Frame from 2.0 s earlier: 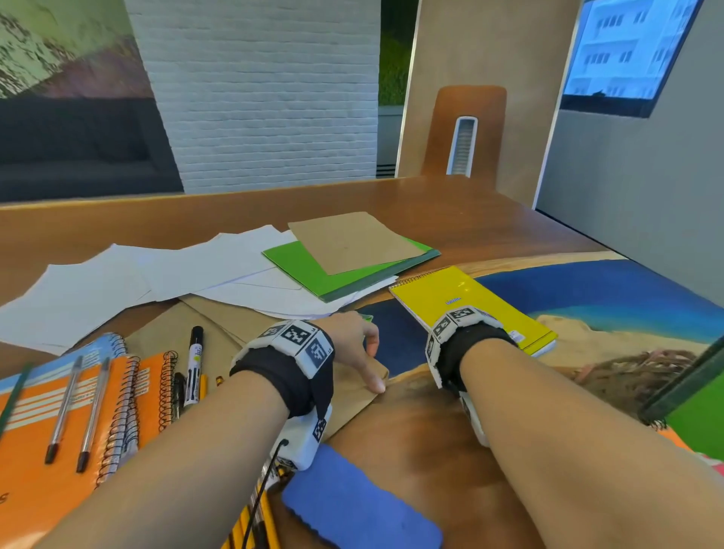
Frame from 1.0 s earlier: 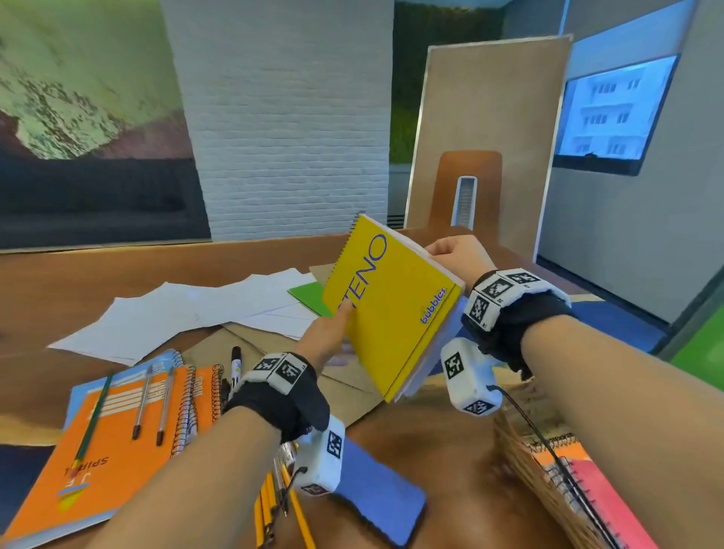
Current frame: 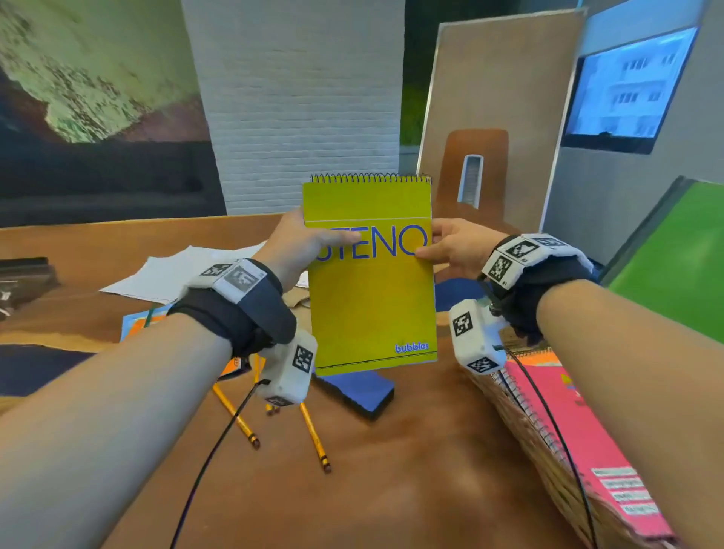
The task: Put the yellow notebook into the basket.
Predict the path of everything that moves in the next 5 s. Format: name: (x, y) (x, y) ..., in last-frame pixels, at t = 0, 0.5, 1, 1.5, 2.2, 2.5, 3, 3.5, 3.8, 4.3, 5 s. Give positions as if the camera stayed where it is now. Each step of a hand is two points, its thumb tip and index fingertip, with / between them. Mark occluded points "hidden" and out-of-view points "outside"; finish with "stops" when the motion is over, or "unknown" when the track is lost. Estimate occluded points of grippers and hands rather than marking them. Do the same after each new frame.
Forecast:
yellow steno notebook: (371, 275) (479, 282) (498, 274) (510, 258) (615, 322) (655, 409) (602, 405) (570, 403) (565, 398) (550, 381) (517, 371)
pink and blue spiral notebooks: (588, 441) (588, 441) (576, 451) (599, 454) (631, 437) (637, 438) (615, 444) (596, 453) (583, 451) (562, 415) (573, 442)
left hand: (360, 230)/(342, 207) (424, 220)/(412, 204) (434, 225)/(420, 213) (429, 206)/(417, 205) (477, 247)/(459, 246) (540, 332)/(514, 306) (504, 334)/(491, 331) (501, 344)/(490, 340) (491, 334)/(479, 334) (496, 334)/(476, 336) (464, 323)/(470, 326)
right hand: (415, 253)/(398, 237) (527, 364)/(513, 345) (545, 428)/(503, 361) (552, 397)/(521, 366) (620, 371)/(596, 338) (611, 354)/(582, 339) (570, 351)/(539, 346) (539, 364)/(520, 359) (525, 372)/(506, 357) (515, 336)/(500, 326) (513, 387)/(493, 355)

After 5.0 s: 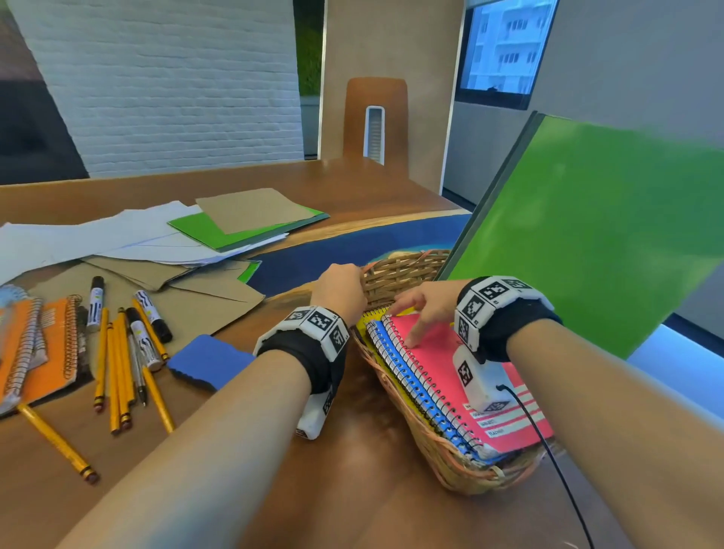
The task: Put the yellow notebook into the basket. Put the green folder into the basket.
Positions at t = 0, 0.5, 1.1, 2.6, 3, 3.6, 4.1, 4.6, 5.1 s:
pink and blue spiral notebooks: (458, 387) (461, 373) stops
green folder with dark spine: (235, 231) (235, 231) (235, 231) (235, 231) (239, 224) (231, 220) (163, 224) (73, 190) (8, 171)
brown paper sheet: (253, 209) (253, 209) (253, 209) (253, 209) (253, 209) (239, 206) (154, 203) hidden hidden
left hand: (353, 286)/(361, 288) (356, 273)/(360, 269) (188, 299)/(197, 297) (172, 276)/(174, 256) (167, 269)/(178, 267) (179, 259)/(172, 266) (134, 242)/(139, 208) outside outside
right hand: (401, 346)/(385, 315) (388, 309)/(371, 288) (273, 254)/(259, 261) (220, 248)/(222, 256) (215, 249)/(231, 241) (219, 244)/(222, 252) (179, 230)/(153, 208) (132, 161)/(113, 104) (149, 145)/(261, 138)

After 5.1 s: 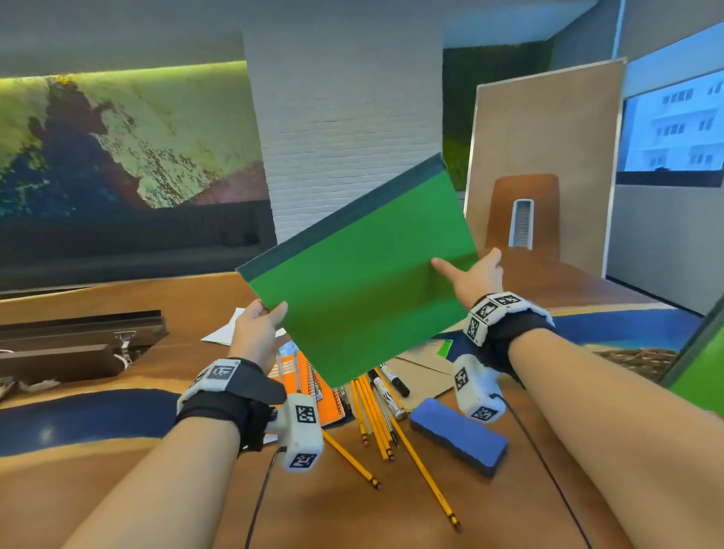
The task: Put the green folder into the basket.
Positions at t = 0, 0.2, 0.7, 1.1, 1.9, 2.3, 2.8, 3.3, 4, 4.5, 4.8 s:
green folder with dark spine: (362, 275) (373, 264) (391, 242) (444, 271) (515, 240) (676, 246) outside outside outside outside outside
green folder with dark spine: (701, 368) (701, 368) (701, 368) (701, 368) (701, 368) (701, 368) (701, 368) (701, 368) outside hidden hidden
left hand: (287, 305)/(275, 316) (297, 305)/(299, 308) (312, 314)/(313, 314) (355, 299)/(340, 290) (419, 242)/(426, 255) (541, 236)/(547, 231) (645, 252)/(652, 242) (707, 283)/(716, 273) (676, 335)/(685, 324) (689, 320)/(695, 309) (699, 318)/(698, 312)
right hand: (434, 258)/(499, 249) (457, 233)/(529, 252) (474, 257)/(502, 256) (536, 238)/(537, 224) (575, 262)/(598, 243) outside outside outside outside outside outside

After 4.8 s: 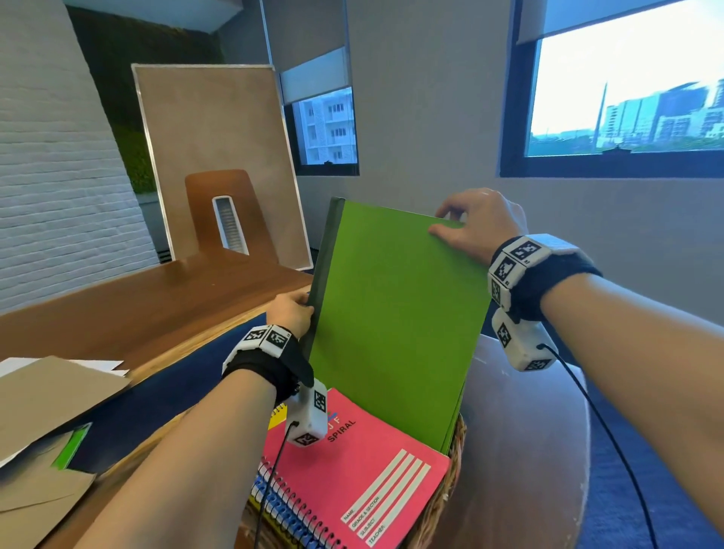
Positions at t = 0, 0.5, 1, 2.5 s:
left hand: (309, 307)/(311, 300) (316, 332)/(309, 328) (219, 343)/(222, 337) outside
right hand: (432, 220)/(438, 216) (423, 235)/(419, 206) (300, 279)/(291, 240) outside

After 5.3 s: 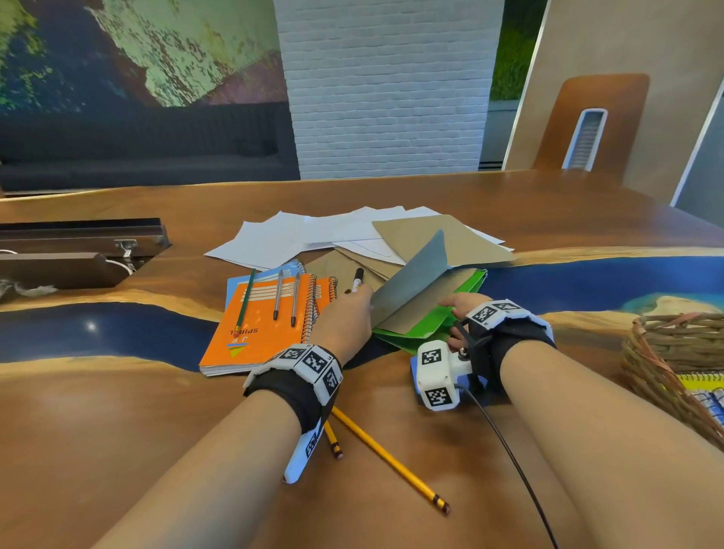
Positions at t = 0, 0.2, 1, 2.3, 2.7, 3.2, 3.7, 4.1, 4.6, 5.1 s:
green folder with dark spine: hidden (434, 315) (469, 294) (479, 240) (492, 185) (433, 262) (431, 252) (443, 260) (618, 199) outside
brown envelope: (407, 285) (409, 285) (402, 272) (419, 317) stops
left hand: (371, 300)/(368, 290) (372, 301)/(370, 283) (431, 318)/(424, 270) (466, 155)/(475, 149) (420, 221)/(385, 211) (321, 208)/(317, 202) (308, 196)/(302, 183) (337, 224)/(335, 206) (501, 122)/(486, 106) outside

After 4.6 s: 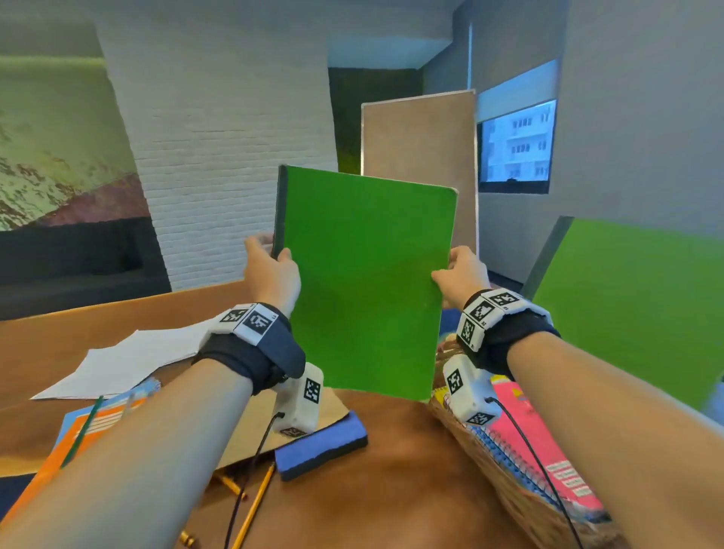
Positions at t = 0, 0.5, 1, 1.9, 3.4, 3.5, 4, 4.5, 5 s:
green folder with dark spine: (628, 311) (628, 311) (628, 311) hidden hidden hidden hidden hidden outside
green folder with dark spine: (362, 283) (488, 222) (610, 277) (618, 329) (622, 333) (620, 334) (611, 333) (617, 332) (585, 317)
left hand: (280, 248)/(271, 238) (401, 166)/(400, 155) (507, 232)/(507, 226) (527, 275)/(528, 272) (515, 301)/(525, 300) (511, 307)/(527, 307) (504, 311)/(515, 306) (541, 279)/(525, 287) (507, 275)/(504, 273)
right hand: (436, 274)/(444, 256) (606, 191)/(616, 191) outside outside (696, 277)/(672, 285) (695, 273)/(671, 285) (676, 265)/(673, 277) (683, 263)/(674, 275) (691, 251)/(674, 271)

